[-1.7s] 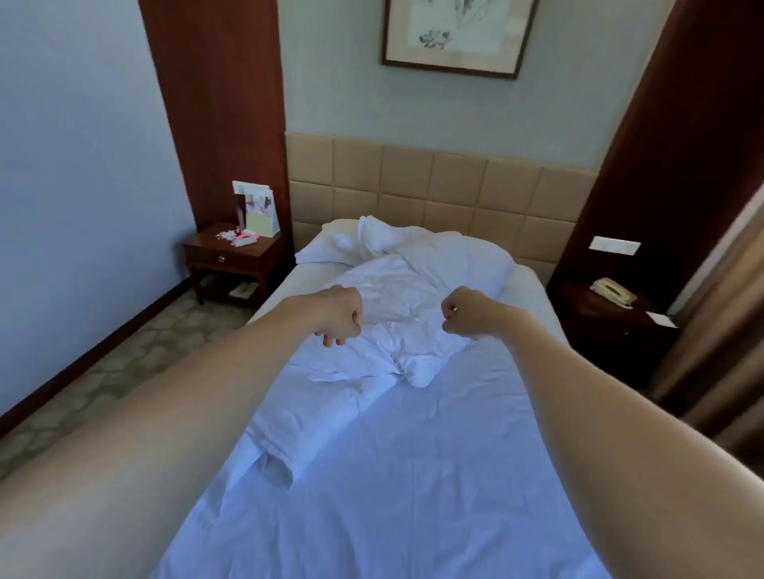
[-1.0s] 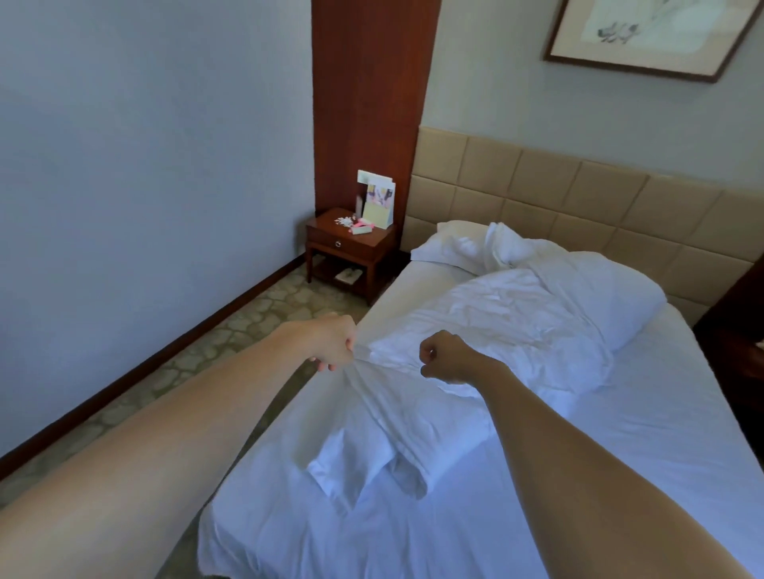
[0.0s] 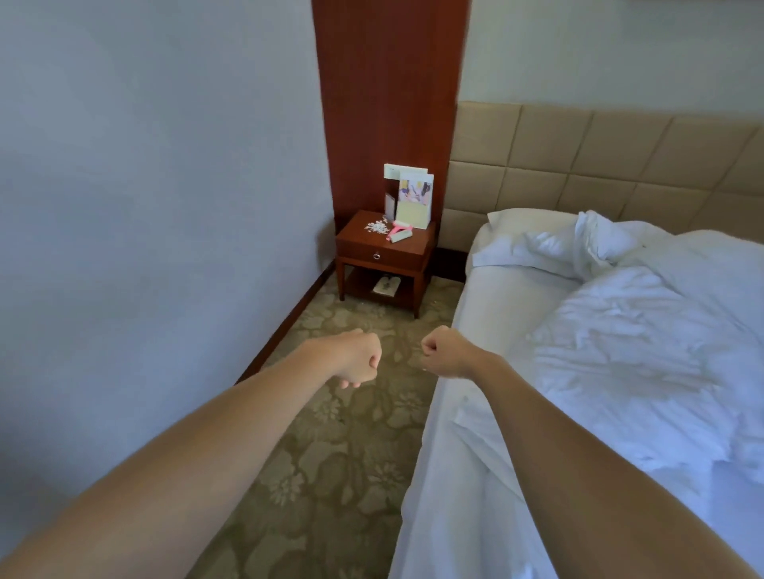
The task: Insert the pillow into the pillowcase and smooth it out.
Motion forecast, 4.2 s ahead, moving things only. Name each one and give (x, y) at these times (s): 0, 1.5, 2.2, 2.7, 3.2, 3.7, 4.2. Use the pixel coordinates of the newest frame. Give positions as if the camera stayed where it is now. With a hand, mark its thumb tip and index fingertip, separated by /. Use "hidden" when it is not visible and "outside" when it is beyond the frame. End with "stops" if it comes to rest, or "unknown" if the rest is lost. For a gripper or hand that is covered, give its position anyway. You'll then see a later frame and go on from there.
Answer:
white duvet: (645, 358) (645, 358) (645, 358) (645, 358) (656, 319) (638, 276) (588, 200)
left hand: (366, 363)/(361, 379) (469, 205)/(466, 207) (527, 184)/(523, 188) (546, 205)/(543, 207) (556, 237)/(565, 231) (558, 190)/(562, 193) (519, 135)/(522, 134)
right hand: (431, 360)/(439, 356) (525, 222)/(527, 213) (558, 200)/(560, 193) (570, 225)/(597, 210) (610, 226)/(606, 232) (590, 205)/(589, 214) (530, 162)/(528, 177)

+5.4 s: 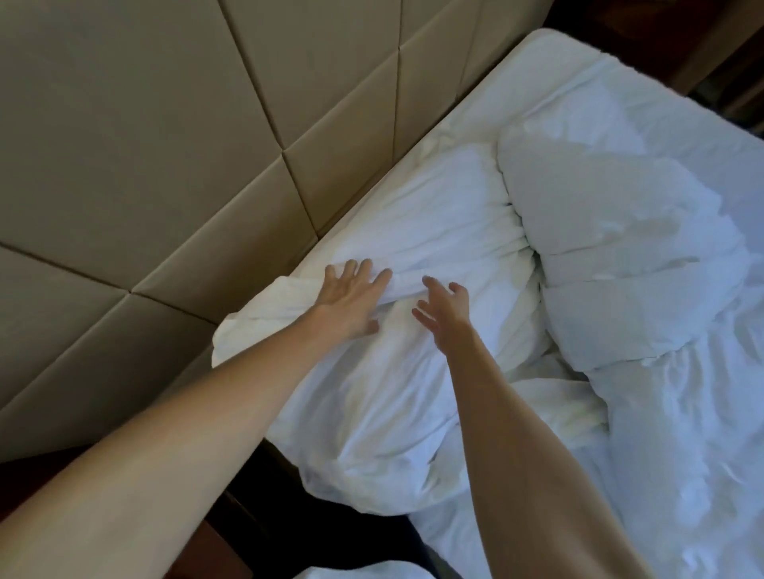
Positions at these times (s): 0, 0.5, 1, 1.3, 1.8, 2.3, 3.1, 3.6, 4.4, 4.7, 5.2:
white duvet: (585, 322) (575, 295) (491, 290) (466, 297) (524, 325) (615, 370) (631, 373) (722, 558) outside outside outside
left hand: (376, 324)/(385, 272) (363, 255)/(365, 216) (209, 169)/(216, 163) (243, 250)/(229, 217) (326, 301)/(332, 271) (517, 426)/(500, 388) (557, 471)/(560, 446) outside outside outside outside
right hand: (420, 280)/(442, 282) (417, 205)/(415, 198) (292, 120)/(310, 119) (252, 153)/(273, 159) (389, 318)/(382, 314) (574, 425)/(576, 429) (573, 419)/(564, 442) outside outside outside outside

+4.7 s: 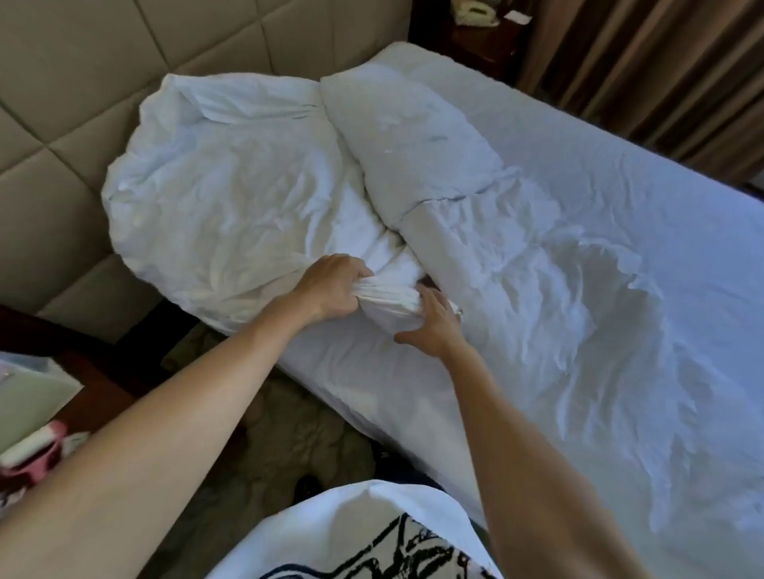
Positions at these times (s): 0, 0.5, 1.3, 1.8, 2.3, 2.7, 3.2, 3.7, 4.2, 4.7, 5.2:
white duvet: (430, 245) (459, 239) (466, 382) (457, 426) (515, 369) (516, 358) (576, 383) (645, 509) (667, 495) (642, 420) (657, 398)
left hand: (343, 296)/(360, 301) (321, 326)/(348, 307) (254, 434)/(271, 446) (350, 495)/(332, 502) (451, 436)/(433, 433) (455, 422)/(434, 422) (575, 399)/(544, 418) (592, 558)/(536, 517) (578, 575)/(529, 540) (584, 495)/(560, 495) (579, 515)/(561, 486)
right hand: (396, 338)/(418, 288) (429, 340)/(428, 339) (404, 475)/(409, 460) (384, 492)/(390, 469) (470, 450)/(459, 417) (507, 484)/(493, 427) (575, 452)/(581, 445) (603, 578)/(615, 569) outside/(617, 522) (642, 461)/(671, 490) (654, 391)/(632, 358)

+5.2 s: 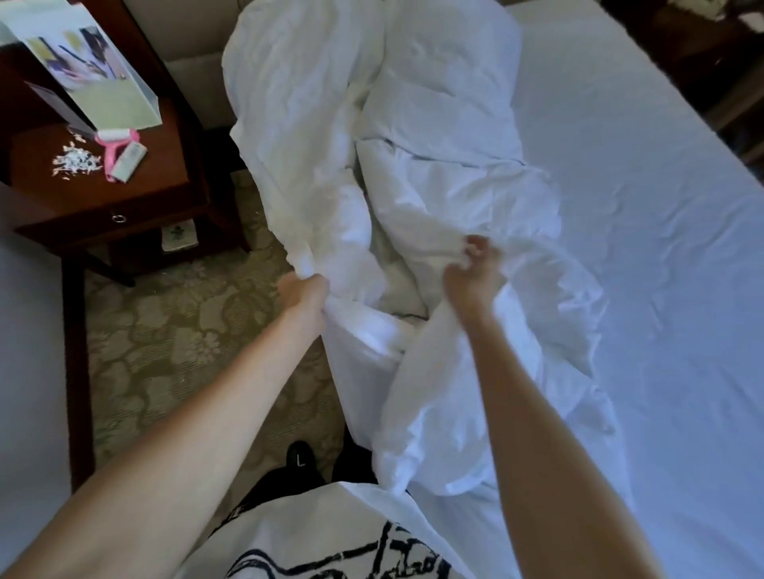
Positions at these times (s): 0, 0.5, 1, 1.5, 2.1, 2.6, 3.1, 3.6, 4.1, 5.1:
white duvet: (418, 227) (413, 236) (402, 312) (402, 360) (439, 383) (428, 528) outside outside outside (448, 252)
left hand: (318, 293)/(325, 274) (315, 305)/(323, 283) (343, 454)/(336, 438) (333, 500)/(332, 469) (362, 561)/(339, 526) outside outside outside outside outside
right hand: (455, 267)/(466, 244) (358, 379)/(376, 383) (348, 490)/(348, 462) (417, 546)/(436, 506) outside outside outside outside outside outside

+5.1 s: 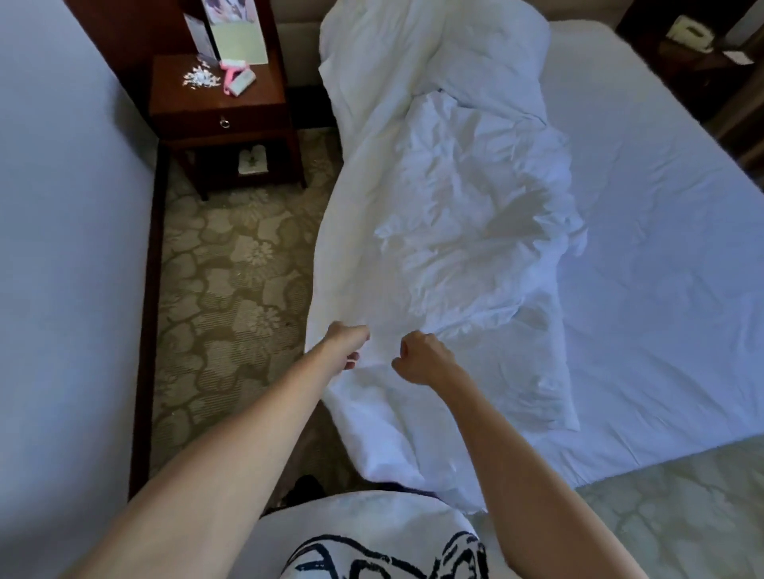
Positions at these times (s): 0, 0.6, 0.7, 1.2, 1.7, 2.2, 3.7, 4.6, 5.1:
white duvet: (448, 227) (448, 227) (448, 227) (448, 227) (448, 227) (448, 227) outside outside (428, 6)
left hand: (369, 332)/(366, 336) (346, 232)/(351, 237) (322, 207)/(326, 211) (264, 90)/(270, 100) (271, 3)/(274, 8) outside outside outside outside
right hand: (395, 357)/(406, 348) (386, 256)/(390, 256) (369, 230)/(369, 228) (313, 110)/(310, 102) (325, 25)/(318, 16) outside outside outside outside

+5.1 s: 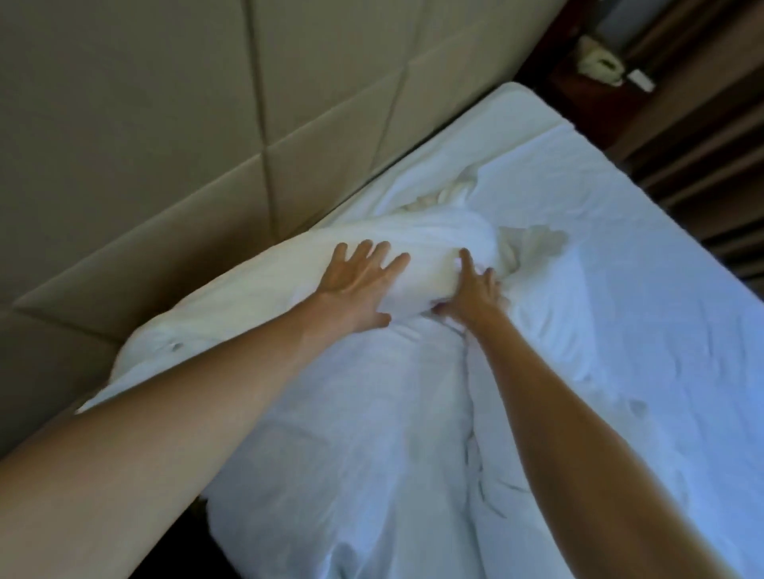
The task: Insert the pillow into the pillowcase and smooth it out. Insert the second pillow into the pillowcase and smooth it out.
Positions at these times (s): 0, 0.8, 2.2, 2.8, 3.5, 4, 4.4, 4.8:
white duvet: (436, 418) (496, 391) (455, 241) (451, 405) stops
left hand: (388, 317)/(403, 253) (393, 173)/(394, 164) (466, 67)/(468, 46) (458, 242)/(455, 241) outside/(431, 574) outside outside outside
right hand: (427, 310)/(464, 253) (619, 317)/(616, 312) (509, 72)/(521, 56) (482, 256)/(472, 243) outside outside outside outside

